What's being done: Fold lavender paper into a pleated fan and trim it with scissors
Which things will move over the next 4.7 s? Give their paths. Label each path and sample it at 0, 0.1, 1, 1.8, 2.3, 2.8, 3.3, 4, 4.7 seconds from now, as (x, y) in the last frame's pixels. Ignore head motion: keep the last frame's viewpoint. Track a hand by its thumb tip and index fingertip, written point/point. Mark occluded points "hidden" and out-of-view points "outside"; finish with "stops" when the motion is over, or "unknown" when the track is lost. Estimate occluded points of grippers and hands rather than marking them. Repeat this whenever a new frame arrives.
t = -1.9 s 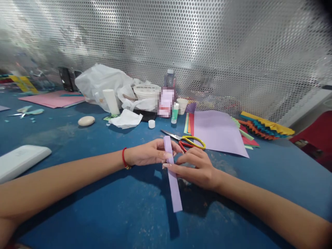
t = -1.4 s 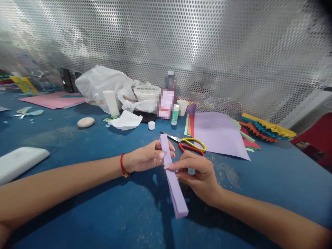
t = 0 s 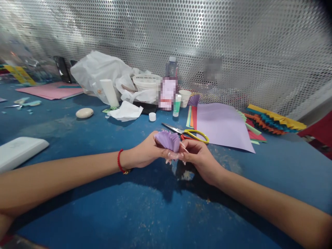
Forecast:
pleated lavender paper: (169, 141) (169, 141) (168, 138) (168, 138) (173, 136) (178, 137) (177, 140) (175, 141) (165, 129)
left hand: (180, 157)/(183, 149) (181, 156)/(182, 149) (183, 151)/(180, 147) (175, 139)/(176, 141) (173, 138)/(183, 130) (177, 140)/(176, 131) (174, 142)/(180, 139) (177, 142)/(179, 136) (174, 126)/(176, 136)
right hand: (175, 156)/(183, 156) (174, 155)/(182, 156) (176, 150)/(182, 160) (175, 146)/(183, 158) (186, 136)/(186, 141) (187, 141)/(186, 140) (184, 143)/(186, 144) (183, 147)/(191, 151) (183, 139)/(186, 140)

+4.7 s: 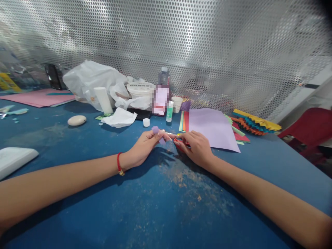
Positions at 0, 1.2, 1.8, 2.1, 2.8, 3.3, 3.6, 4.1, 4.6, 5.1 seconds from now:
pleated lavender paper: (158, 134) (161, 132) (156, 133) (157, 134) (157, 136) (157, 137) (155, 136) (155, 139) (156, 141) (157, 150)
pleated lavender paper: (186, 106) hidden (194, 98) (179, 112) (171, 136) (169, 138) (166, 135) (163, 138) (164, 141) (162, 150)
left hand: (166, 131)/(169, 140) (166, 133)/(169, 135) (165, 135)/(164, 135) unknown
right hand: (176, 143)/(178, 143) (177, 106)/(181, 104) (191, 97)/(196, 96) (178, 115)/(181, 117) (168, 142)/(171, 140) (168, 145)/(168, 136) (168, 143)/(167, 137) (167, 139)/(171, 137) (166, 147)/(168, 143) (161, 158)/(157, 142)

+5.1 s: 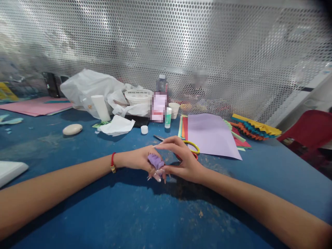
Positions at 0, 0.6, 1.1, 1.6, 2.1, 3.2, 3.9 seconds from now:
pleated lavender paper: (155, 161) (166, 152) (165, 152) (162, 155) (160, 154) (159, 159) (166, 154)
pleated lavender paper: (159, 165) (168, 150) (166, 150) (163, 153) (161, 152) (160, 158) (167, 152)
left hand: (163, 181)/(168, 178) (167, 155)/(171, 157) (160, 155)/(160, 152) (158, 155)/(159, 154) (162, 159)/(164, 153) (161, 161)/(161, 161) (166, 163)/(162, 165)
right hand: (158, 170)/(155, 152) (168, 149)/(171, 140) (167, 155)/(166, 152) (165, 159)/(165, 154) (167, 153)/(166, 153) (166, 157)/(166, 161) (173, 147)/(176, 143)

